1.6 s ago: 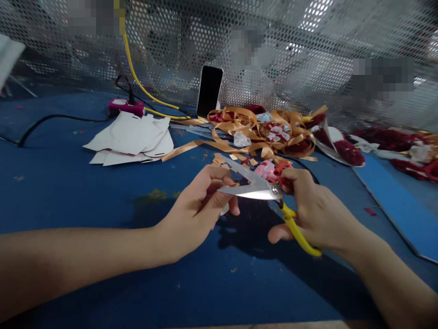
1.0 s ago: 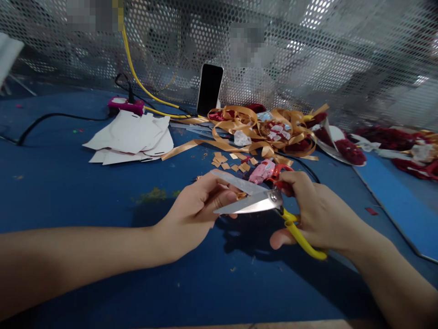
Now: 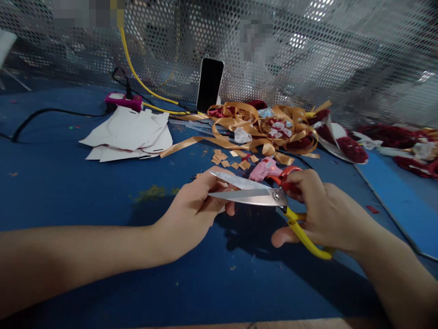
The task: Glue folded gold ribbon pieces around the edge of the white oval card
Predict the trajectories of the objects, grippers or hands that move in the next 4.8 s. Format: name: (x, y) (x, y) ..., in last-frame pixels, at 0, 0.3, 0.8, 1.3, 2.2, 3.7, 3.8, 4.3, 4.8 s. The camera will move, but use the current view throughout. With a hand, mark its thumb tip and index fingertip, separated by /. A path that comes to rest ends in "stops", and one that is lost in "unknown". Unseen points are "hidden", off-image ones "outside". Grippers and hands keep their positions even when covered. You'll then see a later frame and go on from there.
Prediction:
scissors with red and yellow handles: (277, 195) (279, 195) (278, 197) (282, 196) (283, 194) (285, 196) (286, 196) (286, 195) (299, 152)
left hand: (224, 193)/(231, 192) (235, 194)/(235, 198) (231, 198)/(239, 201) (225, 202)/(244, 203) (230, 198)/(235, 208) (228, 210)/(238, 207) (229, 209)/(237, 206) (230, 205)/(232, 204) (240, 190)/(239, 201)
right hand: (268, 227)/(283, 185) (270, 230)/(280, 181) (272, 225)/(283, 182) (274, 218)/(290, 181) (275, 216)/(293, 177) (281, 211)/(299, 177) (282, 209)/(299, 177) (279, 206)/(300, 179) (288, 169)/(311, 149)

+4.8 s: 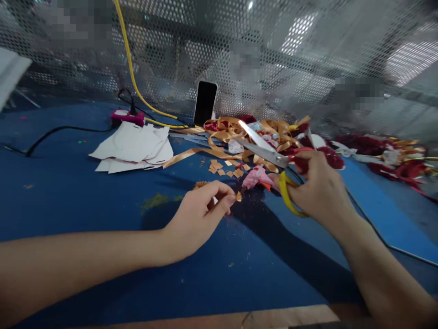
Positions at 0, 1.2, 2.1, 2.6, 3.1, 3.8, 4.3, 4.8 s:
scissors with red and yellow handles: (282, 162) (214, 150) stops
white oval card with gold trim: hidden (212, 201) (212, 201) (229, 221) stops
small folded gold ribbon piece: (239, 196) (218, 180) (223, 187) (230, 200) stops
left hand: (235, 195)/(234, 204) (218, 178)/(216, 182) (219, 187)/(219, 188) (222, 198)/(225, 202) stops

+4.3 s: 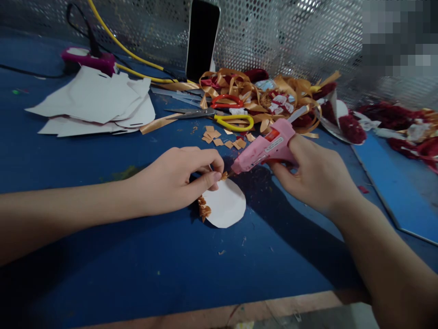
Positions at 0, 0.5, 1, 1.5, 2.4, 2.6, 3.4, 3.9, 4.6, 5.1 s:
pink glue gun: (266, 147) (270, 146) (272, 151) (272, 159) (269, 146) stops
white oval card with gold trim: (224, 202) (223, 202) (223, 201) (222, 203) (223, 206) (223, 202) (222, 208) (223, 208) (223, 206) (229, 179)
small folded gold ribbon piece: (224, 175) (225, 175) (223, 174) (227, 177) (229, 184) (235, 177) (228, 181) (228, 182) hidden hidden
left hand: (217, 175)/(217, 180) (217, 174)/(218, 179) (212, 175)/(219, 179) (222, 177)/(220, 181) (221, 186)/(224, 182) (223, 192)/(221, 171) (211, 190)/(224, 183) (213, 191)/(224, 181) (224, 198)/(223, 177) (220, 178)/(216, 173)
right hand: (275, 162)/(287, 160) (278, 161)/(286, 159) (290, 159)/(285, 141) (277, 166)/(279, 154) (237, 180)/(236, 181) (243, 174)/(240, 174) (236, 180)/(234, 181) (237, 180)/(231, 181) (243, 188)/(246, 195) (257, 178)/(259, 186)

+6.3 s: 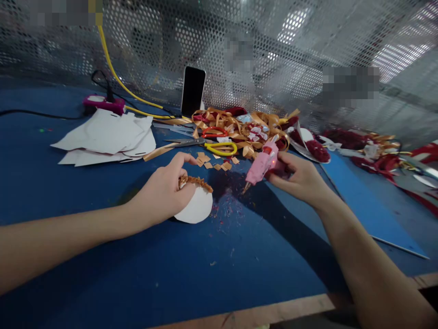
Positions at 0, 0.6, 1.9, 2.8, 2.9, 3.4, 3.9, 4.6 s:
pink glue gun: (264, 163) (272, 151) (267, 156) (263, 167) (258, 173) (251, 179) stops
white oval card with gold trim: (194, 201) (187, 203) (187, 203) (193, 204) (190, 185) (173, 179) stops
left hand: (188, 185)/(194, 166) (197, 159)/(197, 159) (208, 163)/(209, 155) (198, 211)/(208, 200) (194, 199)/(205, 192) (216, 231)/(216, 228) stops
right hand: (267, 176)/(270, 171) (272, 165)/(288, 168) (269, 166)/(284, 168) (263, 179)/(272, 173) (260, 184)/(265, 177) (256, 189)/(258, 184) (254, 190)/(260, 186) (256, 187)/(261, 185)

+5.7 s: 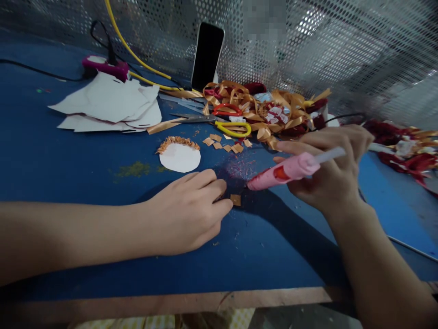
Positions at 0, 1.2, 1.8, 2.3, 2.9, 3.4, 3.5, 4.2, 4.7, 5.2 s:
pink glue gun: (286, 171) (264, 156) stops
gold ribbon square: (235, 199) (236, 200) (236, 199) (237, 200) (237, 199) (238, 198) (238, 197) (244, 186) (244, 180) (240, 186)
left hand: (221, 215)/(224, 208) (222, 210)/(214, 211) (219, 208)/(214, 213) (221, 209)/(215, 212) (229, 224)/(231, 214) (228, 221)/(232, 208) (229, 222)/(232, 208) (226, 205)/(236, 212) (230, 201)/(238, 204) (238, 185)/(232, 196)
right hand: (282, 162)/(279, 145) (245, 205)/(244, 201) (245, 204)/(250, 208) (243, 197)/(245, 202) (246, 194)/(248, 199) (245, 202)/(249, 197) (247, 199)/(249, 198) (251, 182)/(253, 184) (253, 182)/(257, 186) (254, 188)/(258, 196)

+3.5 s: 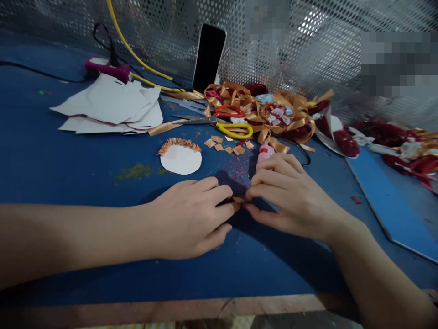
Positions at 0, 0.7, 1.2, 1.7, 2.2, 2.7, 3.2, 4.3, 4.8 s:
gold ribbon square: (239, 200) (245, 188) (244, 182) (241, 189) (240, 189) (238, 193) (239, 196) (237, 199) (236, 201)
left hand: (229, 225)/(233, 211) (227, 209)/(237, 215) (231, 204)/(239, 207) (239, 188)/(233, 199) (239, 191)/(234, 195) (233, 193)/(225, 193) (235, 198)/(227, 195) (232, 202)/(224, 197) (233, 206)/(225, 200)
right hand: (248, 202)/(250, 201) (252, 185)/(254, 187) (254, 185)/(258, 189) (255, 191)/(259, 200) (255, 197)/(252, 201) (252, 191)/(254, 196) (249, 197)/(246, 201) (245, 199)/(243, 205) (243, 200)/(246, 210)

